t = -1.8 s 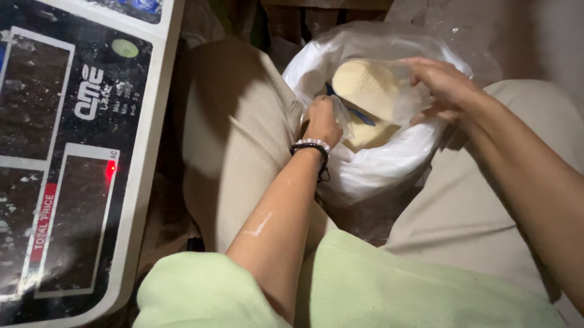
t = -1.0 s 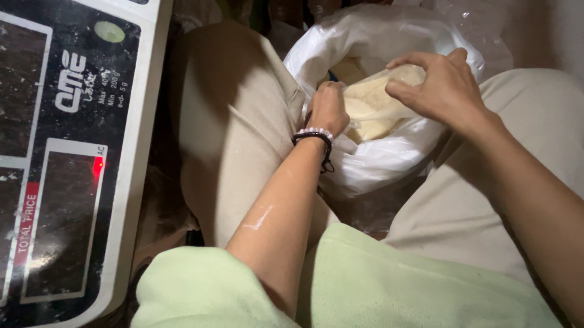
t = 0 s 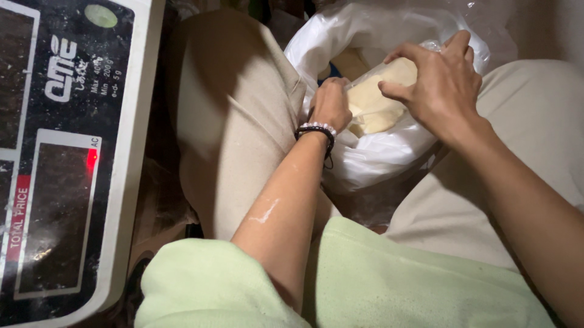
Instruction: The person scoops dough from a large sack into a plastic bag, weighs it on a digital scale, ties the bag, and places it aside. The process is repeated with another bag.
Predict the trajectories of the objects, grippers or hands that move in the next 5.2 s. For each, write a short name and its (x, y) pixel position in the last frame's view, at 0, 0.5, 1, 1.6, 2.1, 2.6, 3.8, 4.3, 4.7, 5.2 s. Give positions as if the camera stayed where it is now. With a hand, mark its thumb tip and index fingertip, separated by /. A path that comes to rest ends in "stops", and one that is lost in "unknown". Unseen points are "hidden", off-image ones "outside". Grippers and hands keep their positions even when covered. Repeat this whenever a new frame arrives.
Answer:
clear plastic scoop: (389, 85) (391, 78) (394, 71) (393, 63) (400, 59) (389, 81) hidden hidden hidden hidden
small clear plastic bag: (352, 109) (353, 106) (353, 102) (351, 98) (350, 96) (349, 94) (354, 92) (353, 85) (359, 97) (362, 101)
left hand: (341, 104)/(349, 83) (345, 107)/(344, 82) (345, 106)/(342, 82) (339, 103)/(340, 79) (336, 104)/(340, 79) (338, 102)/(336, 77) (342, 102)/(337, 75) (354, 94)/(332, 72) (350, 90)/(344, 100) (346, 90)/(342, 90)
right hand: (383, 91)/(393, 62) (383, 88)/(394, 54) (382, 93)/(392, 55) (382, 90)/(394, 47) (388, 88)/(399, 38) (362, 103)/(370, 100) (364, 90)/(366, 95) (368, 88)/(371, 85) (370, 78)/(380, 80) (368, 86)/(379, 85)

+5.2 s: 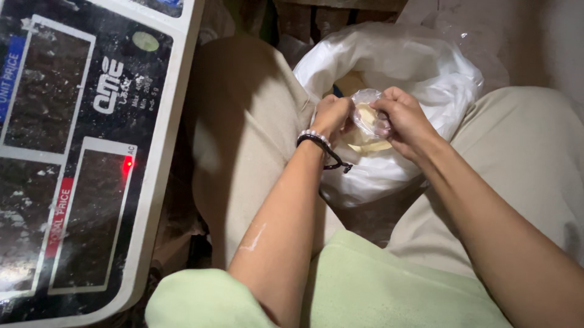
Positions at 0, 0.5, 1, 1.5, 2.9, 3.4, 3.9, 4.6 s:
left hand: (351, 105)/(347, 106) (355, 120)/(361, 113) (350, 122)/(362, 102) (351, 122)/(358, 100) (347, 111)/(350, 94) (349, 106)/(353, 94) (349, 111)/(353, 95) (348, 111)/(353, 94)
right hand: (372, 103)/(383, 102) (381, 124)/(365, 118) (382, 121)/(376, 102) (368, 135)/(370, 103) (396, 105)/(364, 79) (381, 108)/(364, 97) (385, 107)/(378, 102) (392, 130)/(366, 103)

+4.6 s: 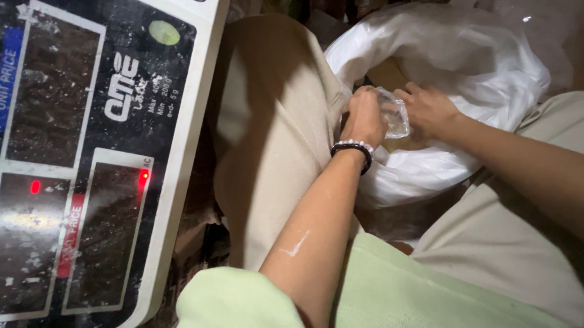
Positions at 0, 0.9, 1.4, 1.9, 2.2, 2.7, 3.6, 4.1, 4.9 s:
clear plastic scoop: hidden hidden hidden (417, 121) (417, 118) (407, 130) (415, 129) (434, 115) (439, 97)
small clear plastic bag: (391, 115) (390, 119) (389, 121) (391, 119) (390, 119) (389, 121) (377, 108) (371, 102) (375, 106)
left hand: (375, 115)/(381, 97) (375, 118)/(378, 97) (391, 119)/(380, 101) (374, 119)/(380, 97) (377, 121)/(379, 100) (376, 121)/(379, 104) (367, 117)/(362, 93) (368, 108)/(362, 87) (387, 111)/(373, 91)
right hand: (415, 137)/(390, 106) (413, 150)/(397, 116) (409, 156)/(387, 128) (416, 144)/(407, 106) (410, 133)/(410, 99) (399, 143)/(401, 117) (422, 116)/(429, 100) (471, 102)/(477, 88) (470, 93)/(488, 65)

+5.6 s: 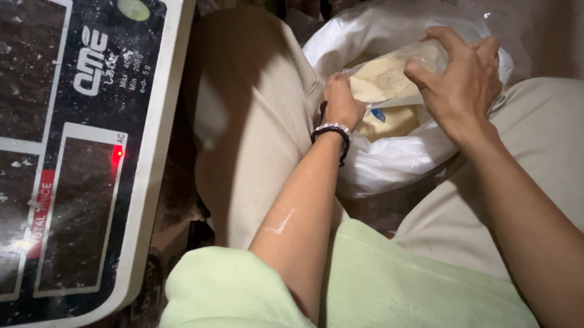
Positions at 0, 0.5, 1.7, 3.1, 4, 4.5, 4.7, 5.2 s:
clear plastic scoop: (398, 75) (402, 72) (407, 62) (403, 59) (430, 61) (404, 85) (398, 88) (390, 72)
small clear plastic bag: (354, 95) (354, 92) (357, 89) (358, 84) (355, 85) stops
left hand: (354, 97)/(353, 77) (353, 97)/(349, 73) (354, 95)/(352, 71) (354, 94)/(350, 69) (349, 92)/(339, 66) stops
right hand: (409, 70)/(429, 35) (399, 69)/(426, 37) (397, 66)/(431, 34) (384, 76)/(416, 41) (395, 84)/(418, 55) (372, 127)/(384, 97) (381, 123)/(382, 90) (366, 103)/(371, 70)

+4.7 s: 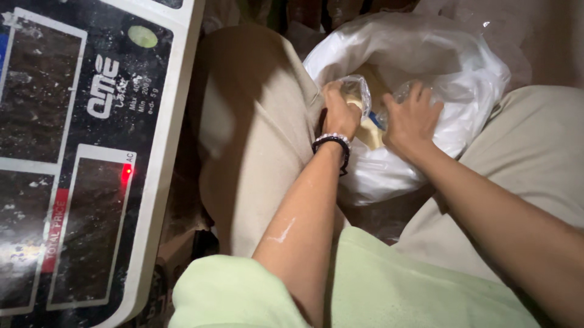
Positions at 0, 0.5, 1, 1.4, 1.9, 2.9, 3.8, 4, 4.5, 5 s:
clear plastic scoop: (401, 98) (393, 84) (385, 108) (384, 112) (375, 120) (376, 131) (386, 110) (391, 104) (412, 80) (393, 85)
left hand: (349, 105)/(340, 81) (352, 105)/(341, 81) (346, 100)/(339, 80) (347, 105)/(342, 81) (344, 98)/(339, 73) (346, 98)/(336, 77) (341, 98)/(327, 78) (344, 98)/(330, 77) (345, 99)/(335, 75) (344, 101)/(338, 77)
right hand: (385, 133)/(385, 101) (369, 114)/(373, 81) (370, 123)/(392, 86) (366, 128)/(395, 95) (362, 138)/(383, 102) (367, 133)/(371, 129) (408, 115)/(409, 106) (412, 107)/(415, 101) (436, 81)/(446, 55) (404, 86)/(419, 60)

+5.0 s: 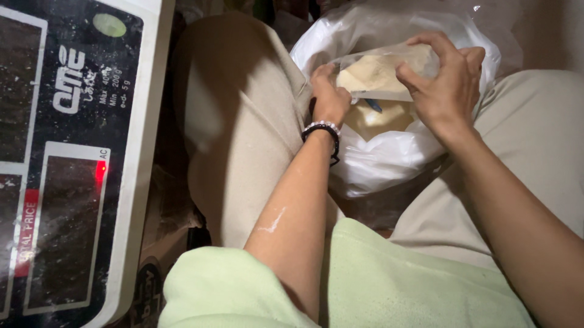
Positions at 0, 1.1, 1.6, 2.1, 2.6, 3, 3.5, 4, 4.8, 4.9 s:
clear plastic scoop: (387, 71) (389, 68) (391, 62) (393, 61) (393, 58) (392, 55) (392, 52) (396, 46) (406, 49) (414, 50)
right hand: (398, 72)/(413, 45) (387, 69)/(409, 44) (387, 70)/(407, 47) (385, 67)/(408, 40) (385, 70)/(405, 39) (384, 70)/(403, 43) (382, 74)/(398, 45) (380, 76)/(394, 44) (389, 82)/(406, 41) (394, 82)/(411, 41)

